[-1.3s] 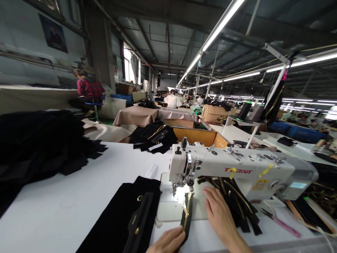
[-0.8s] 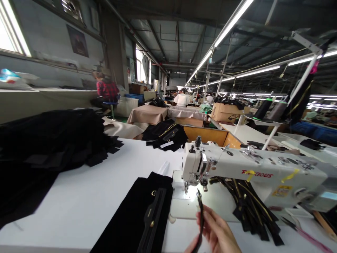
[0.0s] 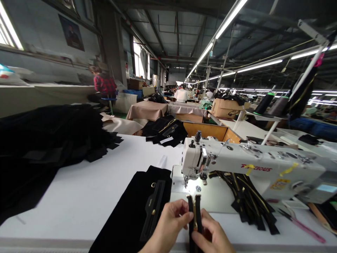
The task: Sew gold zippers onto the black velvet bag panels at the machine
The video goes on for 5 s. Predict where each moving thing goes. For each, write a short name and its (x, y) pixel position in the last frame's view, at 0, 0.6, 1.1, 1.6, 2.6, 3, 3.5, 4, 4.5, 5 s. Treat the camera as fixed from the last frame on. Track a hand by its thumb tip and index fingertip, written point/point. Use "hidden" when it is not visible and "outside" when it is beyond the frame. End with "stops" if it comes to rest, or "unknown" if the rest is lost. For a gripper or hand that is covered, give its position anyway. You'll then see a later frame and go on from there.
gold zipper with black tape: (195, 223) (193, 222) (186, 215) (186, 214) (188, 211) stops
black velvet panel with leather trim: (138, 212) (138, 212) (139, 201) (153, 196) (168, 189) (167, 188) (166, 188) stops
left hand: (195, 213)/(190, 218) (181, 221)/(198, 202) (156, 210)/(165, 200) (167, 199)/(170, 190) (176, 200)/(188, 189) (176, 201)/(188, 190) (176, 201)/(189, 189) (177, 201)/(189, 189) (179, 198)/(190, 190) (179, 197)/(189, 191)
right hand: (191, 234)/(187, 230) (198, 211)/(191, 205) (194, 211)/(183, 203) (192, 211)/(184, 200) (194, 211)/(185, 199) (194, 210)/(185, 197) (194, 211)/(185, 199) (195, 211)/(185, 197) (196, 208)/(187, 194) (196, 206)/(187, 192)

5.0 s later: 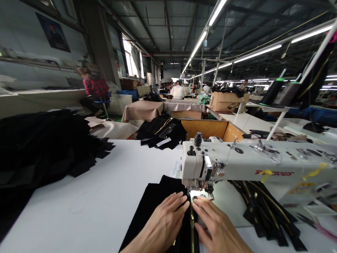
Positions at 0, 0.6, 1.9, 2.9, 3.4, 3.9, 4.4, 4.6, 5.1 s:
gold zipper with black tape: (193, 229) (193, 231) (196, 244) (196, 245) (197, 241) (195, 234) (195, 223) (195, 218) (195, 214)
black velvet panel with leather trim: (158, 216) (158, 218) (157, 230) (155, 235) (157, 231) (158, 223) (159, 214) (160, 208) (161, 201)
left hand: (181, 213)/(192, 204) (180, 213)/(192, 204) outside/(191, 248) outside/(189, 251) outside outside outside/(195, 232) (166, 252)/(194, 225) (168, 240)/(194, 218)
right hand: (202, 223)/(190, 206) (200, 222)/(190, 205) (203, 224)/(188, 214) outside outside (204, 236)/(189, 228) (199, 214)/(187, 207) (199, 214)/(190, 207) (200, 218)/(193, 220)

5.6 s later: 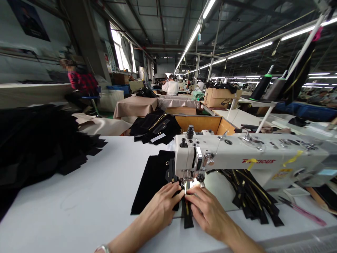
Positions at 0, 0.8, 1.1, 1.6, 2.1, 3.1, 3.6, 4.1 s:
gold zipper with black tape: (187, 193) (187, 193) (187, 192) (184, 184) (184, 182) (184, 183) (185, 184) (186, 191)
black velvet panel with leather trim: (157, 183) (157, 183) (157, 182) (159, 172) (159, 171) (160, 171) (159, 173) (156, 188)
left hand: (165, 210)/(186, 194) (169, 210)/(185, 206) (175, 205)/(185, 205) (176, 196)/(187, 193) (181, 197)/(191, 189) (180, 199)/(192, 188) (179, 200)/(188, 195) (175, 180)/(177, 186)
right hand: (194, 205)/(183, 202) (197, 210)/(184, 211) (196, 209)/(184, 209) (195, 205)/(182, 192) (197, 204)/(182, 190) (197, 205)/(183, 192) (195, 204)/(182, 193) (185, 216)/(180, 202)

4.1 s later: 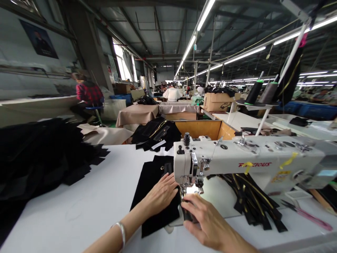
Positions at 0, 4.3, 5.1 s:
gold zipper with black tape: (187, 197) (188, 223) (190, 227)
black velvet panel with leather trim: (157, 195) (219, 218) (225, 232)
right hand: (186, 223)/(181, 208) (199, 216)/(187, 209) (172, 239)/(157, 229)

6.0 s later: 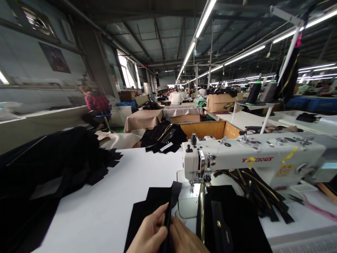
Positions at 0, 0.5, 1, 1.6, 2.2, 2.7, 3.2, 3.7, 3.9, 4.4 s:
gold zipper with black tape: (202, 218) (201, 218) (198, 214) (200, 210) stops
black velvet panel with leather trim: (233, 221) (232, 217) (227, 211) stops
plain black velvet panel: (153, 219) (161, 216) (169, 213) (170, 209) stops
right hand: (169, 236)/(164, 227) (207, 212)/(197, 208) (201, 215)/(193, 196) (205, 216)/(195, 200) (203, 218)/(198, 213) (204, 224)/(200, 220) (204, 224)/(200, 219) (204, 223)/(200, 219) (203, 222)/(200, 219) (205, 221)/(198, 213)

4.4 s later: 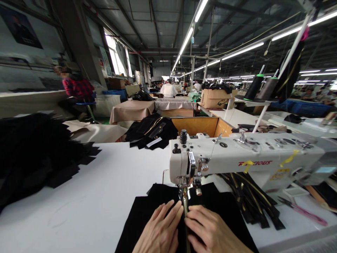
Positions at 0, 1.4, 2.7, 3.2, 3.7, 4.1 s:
left hand: (170, 227)/(185, 208) (170, 214)/(183, 196) unknown
right hand: (191, 233)/(183, 224) (192, 221)/(182, 200) unknown

